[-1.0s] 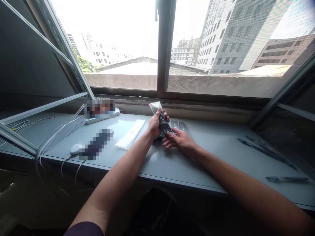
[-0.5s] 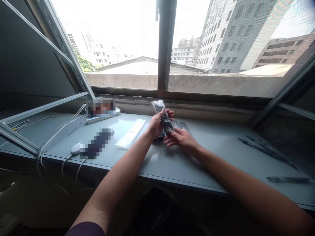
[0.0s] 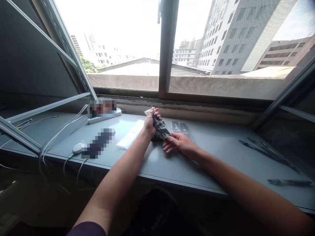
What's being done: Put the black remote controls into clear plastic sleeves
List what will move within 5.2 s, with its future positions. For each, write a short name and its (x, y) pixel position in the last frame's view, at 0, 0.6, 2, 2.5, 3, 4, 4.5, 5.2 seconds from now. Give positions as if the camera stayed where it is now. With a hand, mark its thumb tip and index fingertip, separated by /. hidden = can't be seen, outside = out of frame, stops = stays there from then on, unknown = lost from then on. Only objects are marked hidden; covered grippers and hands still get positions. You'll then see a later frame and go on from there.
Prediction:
black remote control: (160, 128) (164, 127) (164, 127) (164, 129) (169, 129) (172, 127) (170, 126) (170, 130)
clear plastic sleeve: (159, 125) (162, 125) (166, 129) (165, 131) (170, 127) (173, 122) (169, 122) (169, 128)
left hand: (155, 106)/(156, 108) (158, 107)/(162, 112) (157, 107)/(162, 109) (161, 108)/(166, 111) (174, 117)/(178, 121) (174, 118)/(179, 119) (171, 120)/(175, 120) (163, 111)/(164, 109)
right hand: (164, 136)/(167, 140) (167, 132)/(168, 137) (171, 128)/(169, 129) (163, 144)/(163, 148) (168, 142)/(165, 145) (183, 123)/(182, 119) (174, 134)/(166, 131) (175, 137)/(169, 134)

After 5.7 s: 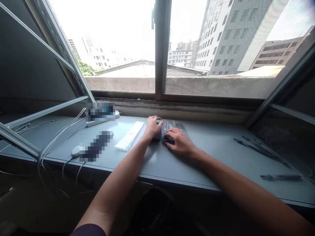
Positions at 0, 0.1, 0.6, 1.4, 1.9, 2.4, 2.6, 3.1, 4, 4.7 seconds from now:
clear plastic sleeve: (129, 136) (129, 136) (129, 136) (129, 136) (127, 138) (128, 136) (134, 131) (167, 122) (157, 120) (157, 118)
left hand: (163, 122)/(163, 120) (163, 125)/(163, 124) (161, 128)/(162, 125) (151, 122)/(142, 126) (151, 123)/(143, 127) (149, 121)/(144, 116) (147, 117)/(148, 113) (172, 120)/(175, 118) (142, 107)/(149, 105) (158, 112)/(163, 114)
right hand: (166, 143)/(165, 140) (166, 143)/(164, 139) (165, 142)/(163, 140) (166, 141)/(163, 140) (166, 141)/(163, 140) (166, 141)/(163, 140) (165, 141)/(163, 140) (164, 138)/(165, 125) (172, 128)/(172, 128) (177, 125)/(175, 118)

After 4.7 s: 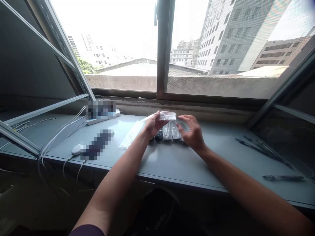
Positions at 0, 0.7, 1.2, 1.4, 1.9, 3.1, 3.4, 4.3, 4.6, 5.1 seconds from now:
clear plastic sleeve: (161, 117) (162, 117) (162, 119) (165, 120) (159, 120) (155, 122) (155, 123) (157, 118) (154, 117) (149, 117)
left hand: (160, 111)/(165, 113) (161, 112)/(163, 114) (164, 114)/(165, 117) (164, 114)/(168, 116) (152, 112)/(156, 110) (138, 116)/(143, 110) (137, 116)/(143, 110) (158, 110)/(160, 110) (158, 113)/(158, 110) (148, 111)/(147, 111)
right hand: (179, 124)/(177, 117) (177, 126)/(177, 118) (174, 129)/(172, 124) (173, 130)/(170, 126) (169, 136)/(165, 129) (169, 139)/(163, 128) (170, 138)/(163, 127) (170, 137)/(166, 123) (169, 138)/(166, 122) (168, 137)/(164, 129)

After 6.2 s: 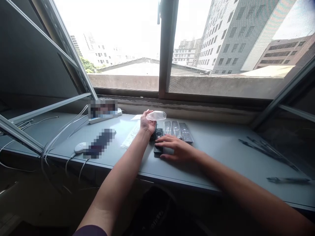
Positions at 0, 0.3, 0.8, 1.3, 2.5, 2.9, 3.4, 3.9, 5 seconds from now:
black remote control: (158, 141) (158, 143) (165, 136) (177, 127) (178, 125) (177, 127) (179, 127) (180, 125) (183, 125)
right hand: (162, 157)/(153, 146) (160, 157)/(152, 152) (165, 144)/(164, 145) (177, 126)/(176, 120) (180, 124)/(171, 124) (179, 129)/(175, 125) (181, 126)/(174, 124) (181, 126)/(177, 125) (184, 121)/(176, 120)

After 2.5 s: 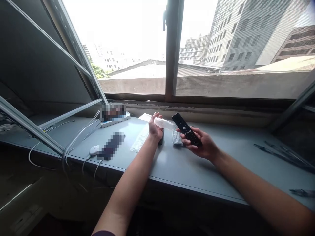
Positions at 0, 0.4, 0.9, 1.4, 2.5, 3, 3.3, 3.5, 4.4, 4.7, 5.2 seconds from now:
right hand: (189, 128)/(180, 128) (187, 133)/(183, 129) (190, 130)/(182, 127) (189, 130)/(186, 128) (192, 124)/(184, 123) (192, 125)/(185, 124) (192, 126)/(185, 125) (193, 125)/(185, 125) (192, 127)/(183, 124) (187, 131)/(183, 126) (188, 132)/(190, 127)

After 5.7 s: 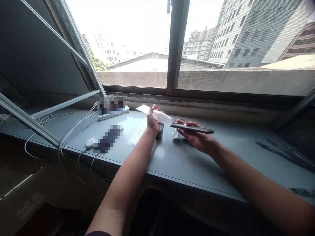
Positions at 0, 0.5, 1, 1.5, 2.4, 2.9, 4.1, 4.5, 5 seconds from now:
clear plastic sleeve: (156, 114) (153, 114) (153, 113) (156, 98) (159, 99) (162, 104) (163, 108) (161, 110) (157, 111)
black remote control: (192, 128) (185, 126) (181, 132) (181, 128) (178, 122) (176, 122) (174, 121) (172, 123) (167, 120)
left hand: (154, 105)/(156, 105) (148, 107)/(150, 109) (153, 105)/(153, 104) (175, 109)/(174, 106) (181, 115)/(183, 116) (176, 109)/(179, 114) (164, 103)/(171, 106) (163, 103)/(166, 105) (163, 105)/(164, 107)
right hand: (187, 130)/(189, 124) (187, 124)/(183, 124) (182, 130)/(182, 133) (182, 130)/(177, 126) (181, 129)/(177, 131) (180, 130)/(176, 132) (179, 130)/(174, 132) (178, 132)/(173, 135) (176, 134)/(172, 135)

